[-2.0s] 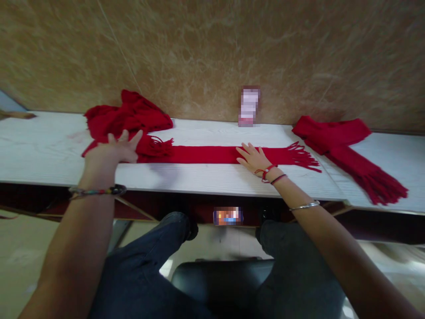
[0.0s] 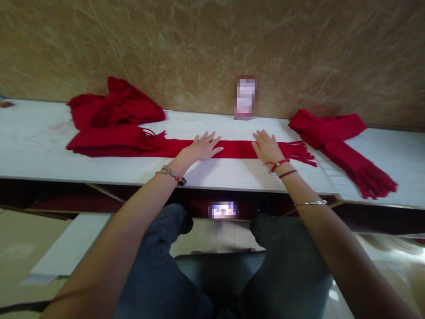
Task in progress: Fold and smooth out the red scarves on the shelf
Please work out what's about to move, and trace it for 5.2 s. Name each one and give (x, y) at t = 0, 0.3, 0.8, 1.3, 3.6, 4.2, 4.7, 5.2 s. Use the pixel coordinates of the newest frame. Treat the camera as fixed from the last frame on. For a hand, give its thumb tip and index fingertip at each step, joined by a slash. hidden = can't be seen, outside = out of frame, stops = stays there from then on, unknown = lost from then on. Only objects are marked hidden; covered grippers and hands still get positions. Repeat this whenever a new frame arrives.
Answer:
long red fringed scarf: (188, 148) (188, 148) (188, 148) (190, 149) (182, 144) (198, 145) (198, 146) (189, 145)
left hand: (222, 149)/(220, 138) (215, 152)/(214, 141) (182, 139)/(181, 125) (95, 129)/(92, 126) (90, 125)/(100, 130) (132, 136)/(117, 129) unknown
right hand: (255, 144)/(253, 136) (228, 153)/(226, 145) (237, 148)/(235, 140) (147, 154)/(138, 135) (273, 139)/(257, 133) (296, 150)/(280, 142) (298, 143)/(285, 139) (294, 151)/(282, 148)

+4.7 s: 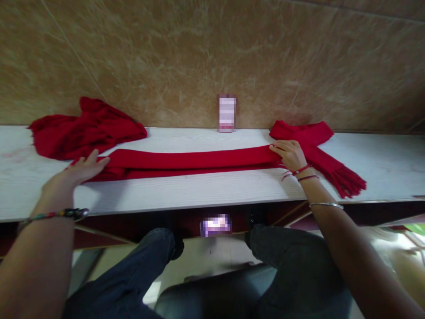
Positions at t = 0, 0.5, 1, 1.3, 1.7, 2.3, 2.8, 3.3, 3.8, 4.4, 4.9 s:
long red fringed scarf: (183, 164) (173, 165) (165, 165) (166, 165) (166, 165) (169, 165) stops
right hand: (280, 152)/(268, 149) (277, 159)/(266, 157) (276, 155)/(267, 151) (276, 160)/(266, 157) (300, 155)/(289, 154) (293, 165)/(289, 168) (292, 170)/(290, 174) (267, 156)/(262, 155) (273, 156)/(268, 157) (274, 155)/(270, 150) (282, 157)/(275, 155)

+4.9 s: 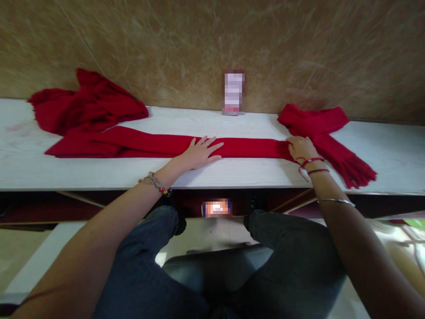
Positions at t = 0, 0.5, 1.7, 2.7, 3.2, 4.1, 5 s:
right hand: (288, 144)/(281, 141) (288, 147)/(281, 146) (277, 146)/(267, 141) (254, 156)/(251, 143) (269, 153)/(254, 149) (274, 151)/(261, 145) (270, 141)/(263, 135)

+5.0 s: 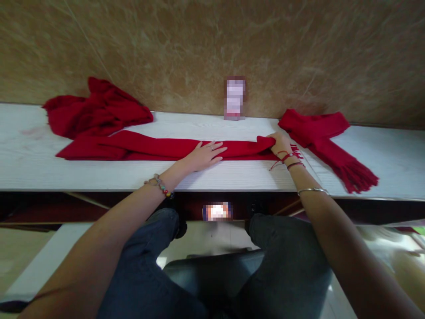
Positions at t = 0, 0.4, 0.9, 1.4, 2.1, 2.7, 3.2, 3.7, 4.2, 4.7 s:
right hand: (270, 145)/(264, 140) (284, 140)/(277, 133) (303, 133)/(293, 130) (278, 150)/(273, 144) (280, 149)/(274, 146) (288, 151)/(286, 149) (278, 148)/(277, 149) (294, 144)/(292, 145) (298, 148)/(296, 149) (290, 152)/(289, 152)

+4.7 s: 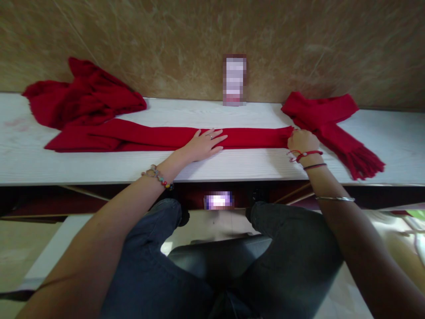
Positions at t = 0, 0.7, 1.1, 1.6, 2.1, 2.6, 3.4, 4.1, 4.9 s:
right hand: (294, 139)/(293, 139) (301, 139)/(299, 137) (278, 134)/(277, 135) (284, 129)/(283, 130) (290, 131)/(292, 131) (280, 134)/(280, 135) unknown

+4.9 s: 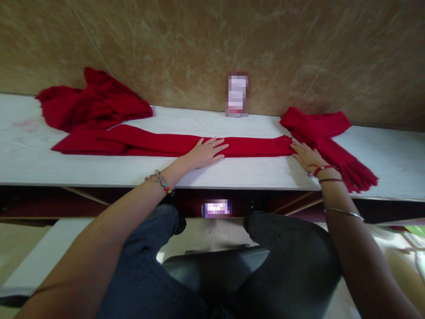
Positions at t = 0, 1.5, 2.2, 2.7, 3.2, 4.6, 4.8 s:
long red fringed scarf: (179, 145) (185, 145) (186, 146) (185, 146) (186, 146) (189, 146) (189, 146)
right hand: (291, 154)/(286, 146) (294, 142)/(294, 144) (247, 145)/(244, 141) (252, 145)/(247, 138) (239, 156)/(232, 149) (243, 153)/(232, 150) (245, 153)/(233, 150)

